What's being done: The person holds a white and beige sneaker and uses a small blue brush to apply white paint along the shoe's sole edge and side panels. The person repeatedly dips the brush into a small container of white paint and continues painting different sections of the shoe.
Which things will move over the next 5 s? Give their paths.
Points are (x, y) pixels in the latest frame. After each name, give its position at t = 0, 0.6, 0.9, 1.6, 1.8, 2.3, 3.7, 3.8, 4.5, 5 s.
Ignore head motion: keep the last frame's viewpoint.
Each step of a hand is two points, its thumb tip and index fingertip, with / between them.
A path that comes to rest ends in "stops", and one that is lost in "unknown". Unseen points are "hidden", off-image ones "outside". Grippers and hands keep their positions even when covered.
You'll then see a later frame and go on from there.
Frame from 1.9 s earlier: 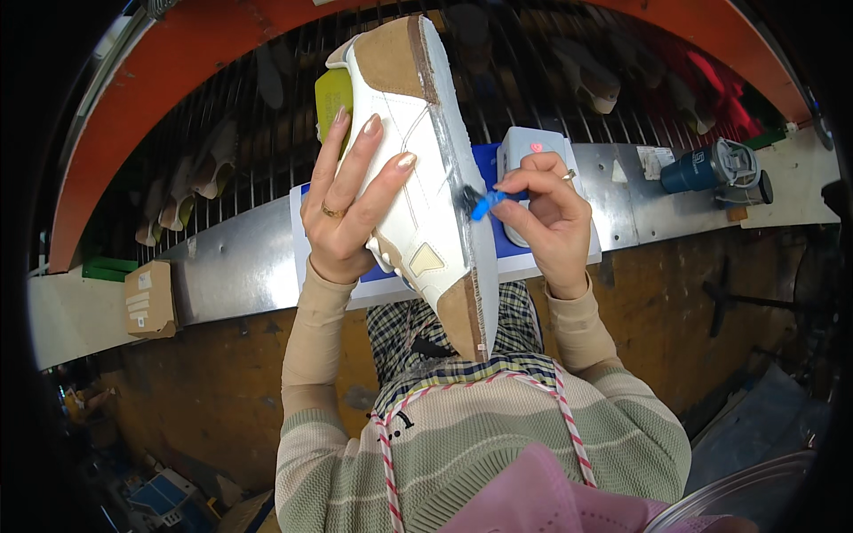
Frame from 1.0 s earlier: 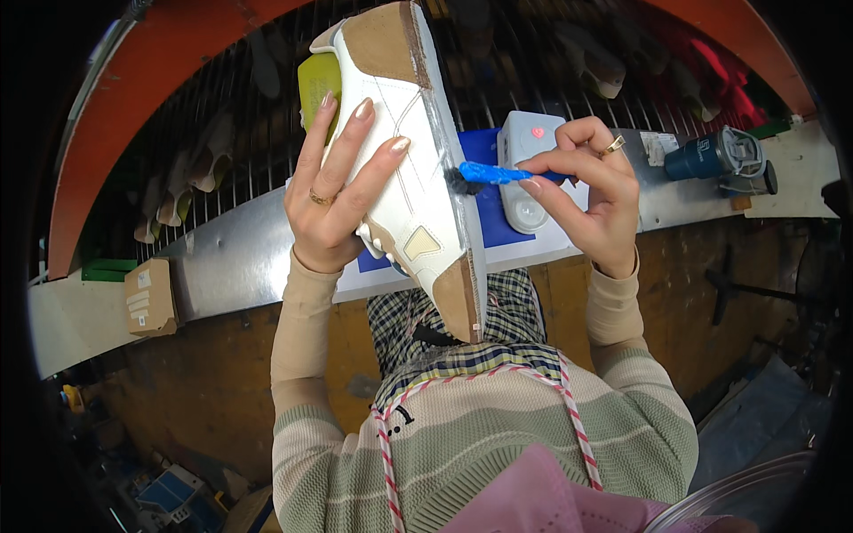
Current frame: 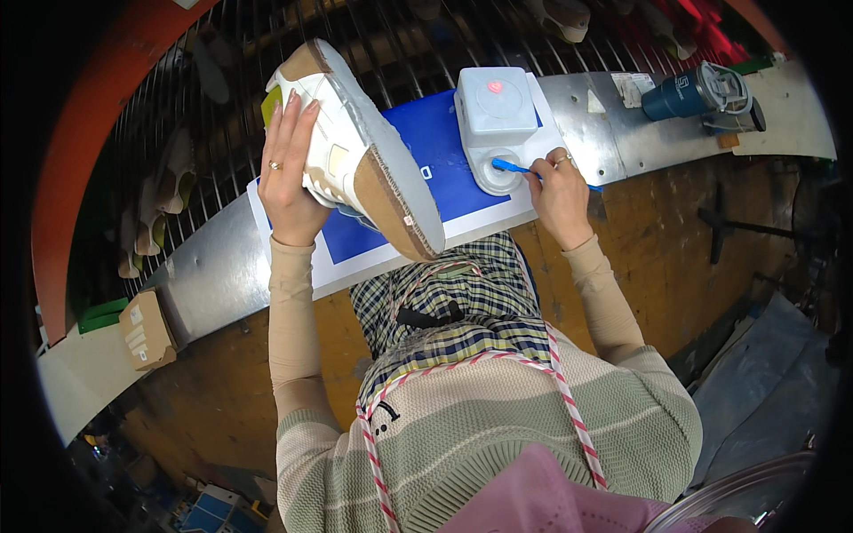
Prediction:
white and beige sneaker: (357, 149) (381, 129) (371, 123) (376, 140) (378, 145) (378, 152) (343, 179) (340, 180) (357, 179) (399, 176)
small blue brush: (525, 169) (501, 176) (492, 181) (473, 125) (482, 147) (497, 177) (542, 169) (538, 172) (498, 160) (449, 106)
left hand: (342, 146)/(314, 102) (372, 129)/(355, 79) (360, 126)/(349, 72) unknown
right hand: (531, 177)/(538, 175) (511, 183)/(505, 184) (505, 196)/(507, 179) (491, 140)/(493, 123) (500, 158)/(501, 138) (511, 183)/(511, 159) (545, 174)/(553, 169) (541, 177)/(548, 173) (509, 169)/(501, 171) (459, 122)/(465, 102)

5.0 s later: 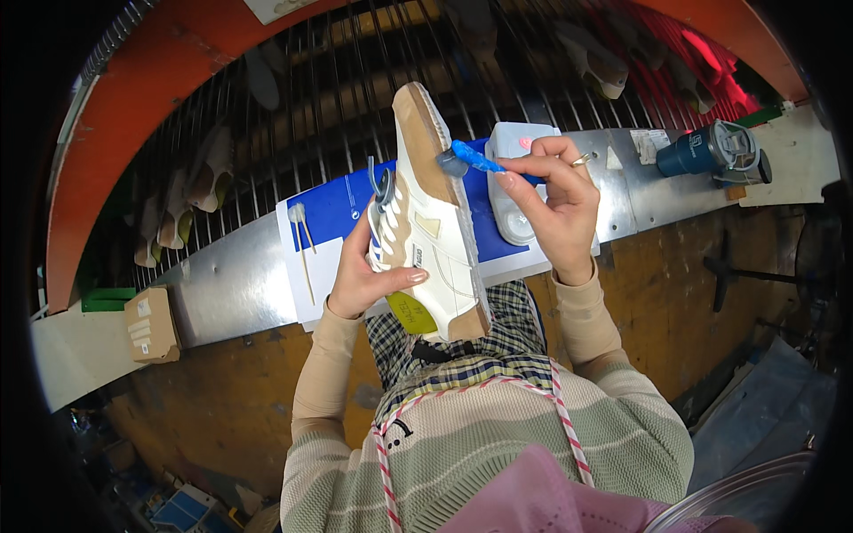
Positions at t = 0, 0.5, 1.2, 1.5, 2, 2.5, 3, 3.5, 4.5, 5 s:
white and beige sneaker: (433, 220) (437, 227) (429, 217) (440, 212) (427, 213) (437, 223) (428, 217) (430, 225) (421, 230) (427, 239)
small blue brush: (488, 164) (504, 107) (504, 205) (474, 91) (505, 190) (501, 132) (528, 223) (507, 191) (536, 247) (506, 205)
left hand: (424, 274)/(394, 194) (431, 300)/(395, 201) (417, 279)/(392, 190) (412, 257)/(403, 185) (404, 236)/(386, 177) (425, 261)/(395, 189) (393, 234)/(382, 181) (393, 234)/(384, 185) (372, 216)/(380, 185) (378, 229)/(385, 195)
right hand: (496, 180)/(502, 162) (518, 124)/(527, 106) (514, 201)/(514, 178) (490, 123)/(487, 112) (509, 208)/(516, 186) (521, 151)/(533, 130) (541, 237)/(544, 215) (523, 204)/(533, 182) (555, 257)/(563, 239) (532, 217)/(539, 196)

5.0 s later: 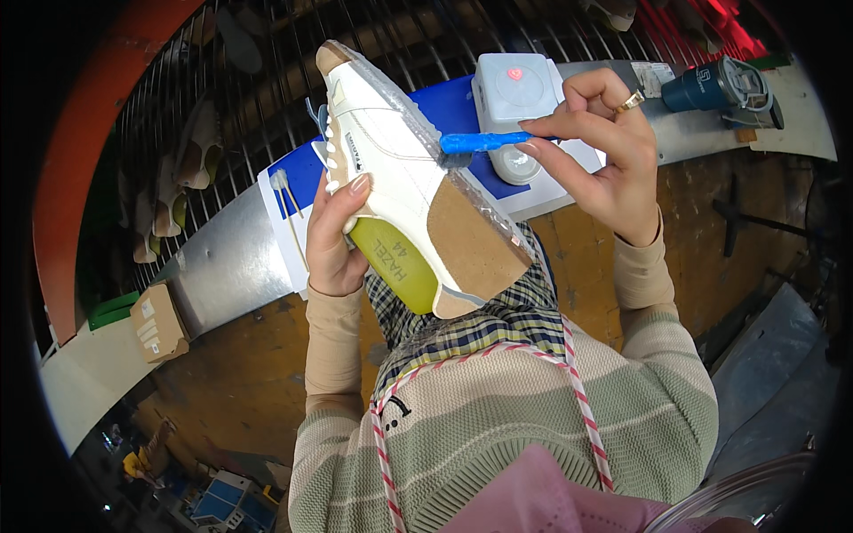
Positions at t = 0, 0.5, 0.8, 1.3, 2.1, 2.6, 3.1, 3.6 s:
white and beige sneaker: (413, 187) (416, 203) (425, 218) (408, 250) (426, 286) (352, 171) (385, 180) (386, 174)
small blue brush: (496, 140) (522, 200) (511, 200) (446, 226) (385, 272) (386, 247) (388, 231) outside
left hand: (356, 183)/(363, 145) (347, 184)/(381, 157) (366, 189)/(409, 167) (426, 245)/(458, 204) (355, 239)/(449, 242) (312, 180)/(358, 141) (341, 176)/(383, 146) (360, 182)/(398, 155)
right hand: (528, 152)/(535, 128) (548, 193)/(546, 163) (540, 189)/(530, 153) (478, 213)/(445, 169) (420, 256)/(377, 227) (441, 221)/(421, 197) (416, 217)/(402, 202) (468, 21)/(478, 5)

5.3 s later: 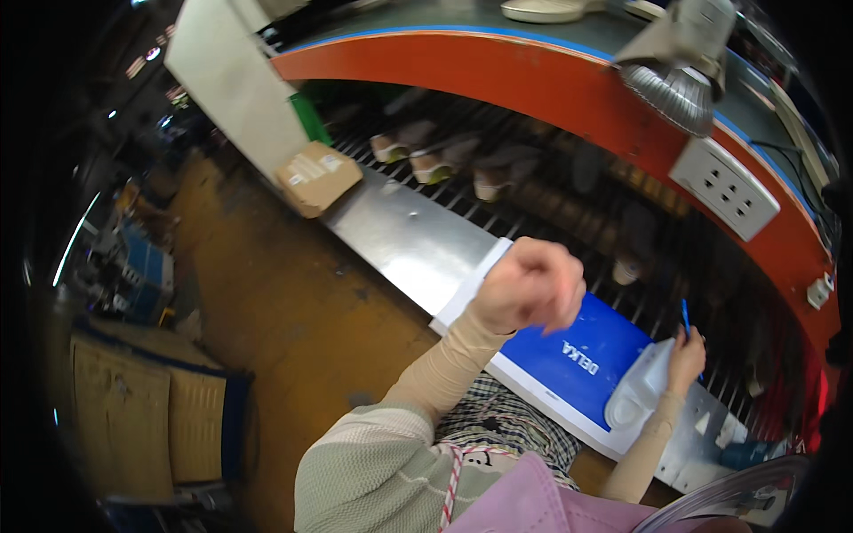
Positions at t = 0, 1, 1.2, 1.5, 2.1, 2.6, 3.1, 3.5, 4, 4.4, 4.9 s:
white and beige sneaker: (586, 164) (586, 164) (586, 164) (586, 164) (586, 164) (586, 164) (586, 164) (586, 164) (580, 167) (574, 170) (567, 173)
left hand: (546, 294)/(562, 307) outside outside outside (459, 398)/(582, 383) (642, 419)/(647, 412) (524, 505)/(715, 526) (529, 407)/(715, 425) (570, 175)/(572, 180) (582, 178)/(585, 181) (550, 158)/(559, 160)
right hand: (683, 327)/(688, 329) (685, 318)/(693, 320) (685, 319)/(693, 319) (682, 325)/(689, 324) (680, 329)/(682, 340) (681, 328)/(683, 338) (681, 327)/(683, 338) (679, 331)/(680, 341) (676, 335)/(676, 342) (672, 337)/(674, 343) (672, 329)/(676, 331)

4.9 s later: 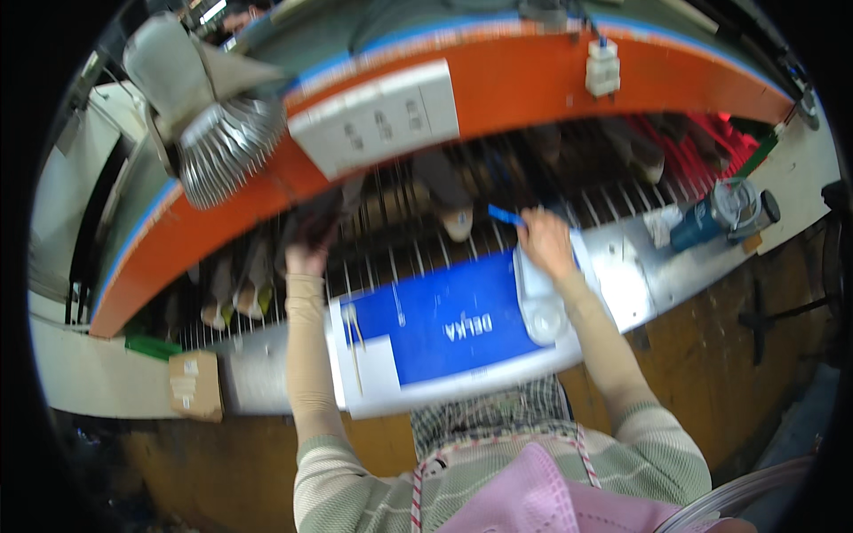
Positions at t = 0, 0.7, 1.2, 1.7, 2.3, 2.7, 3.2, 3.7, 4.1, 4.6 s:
white and beige sneaker: (324, 213) (398, 396) (377, 377) (375, 355) (355, 325) (365, 321) (413, 341) (421, 343) stops
small blue brush: (512, 219) (407, 332) (390, 308) (566, 327) (567, 323) (567, 327) (550, 307) (464, 257) (473, 247) (490, 214)
left hand: (305, 214)/(315, 205) (352, 437)/(351, 409) (399, 408)/(393, 388) (357, 387)/(364, 372) (267, 417)/(314, 330) (324, 387)/(323, 332) (394, 329)/(376, 306) (419, 350)/(412, 344) (419, 347)/(412, 343) (426, 356)/(429, 355)
right hand: (522, 225)/(527, 223) (410, 334)/(414, 333) (393, 318)/(400, 315) (565, 332)/(570, 323) (571, 329)/(576, 326) (569, 331)/(575, 328) (556, 307)/(545, 311) (468, 268)/(471, 249) (479, 273)/(478, 259) (503, 236)/(507, 221)

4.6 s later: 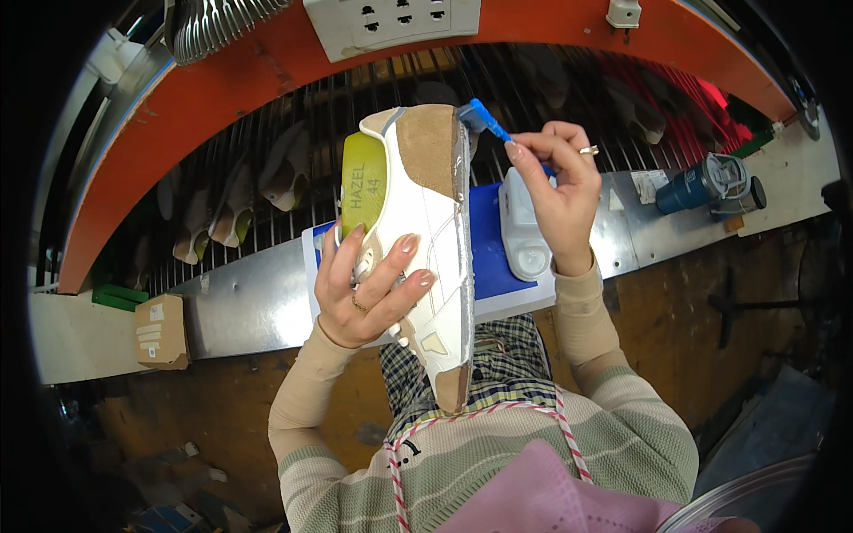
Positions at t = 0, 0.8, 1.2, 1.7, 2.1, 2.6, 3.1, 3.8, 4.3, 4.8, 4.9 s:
white and beige sneaker: (420, 251) (418, 251) (417, 251) (420, 252) (426, 248) (416, 241) (407, 247) (405, 234) (417, 242) (409, 238) (407, 237)
small blue brush: (498, 129) (502, 156) (498, 188) (498, 150) (487, 154) (484, 207) (490, 134) (488, 211) (495, 172) (498, 209) (499, 221)
left hand: (416, 276)/(425, 270) (416, 279)/(422, 272) (419, 274)/(420, 266) (421, 276)/(420, 266) (426, 274)/(419, 260) (417, 265)/(411, 249) (407, 270)/(415, 257) (410, 247)/(409, 228) (419, 260)/(424, 243) (411, 251)/(415, 235) (409, 249)/(414, 233)
right hand: (510, 153)/(515, 139) (512, 170)/(517, 152) (505, 193)/(508, 176) (511, 163)/(515, 146) (497, 183)/(497, 164) (492, 201)/(487, 190) (501, 149)/(505, 133) (492, 238)/(488, 227) (508, 186)/(517, 170) (512, 220)/(514, 199) (514, 229)/(515, 207)

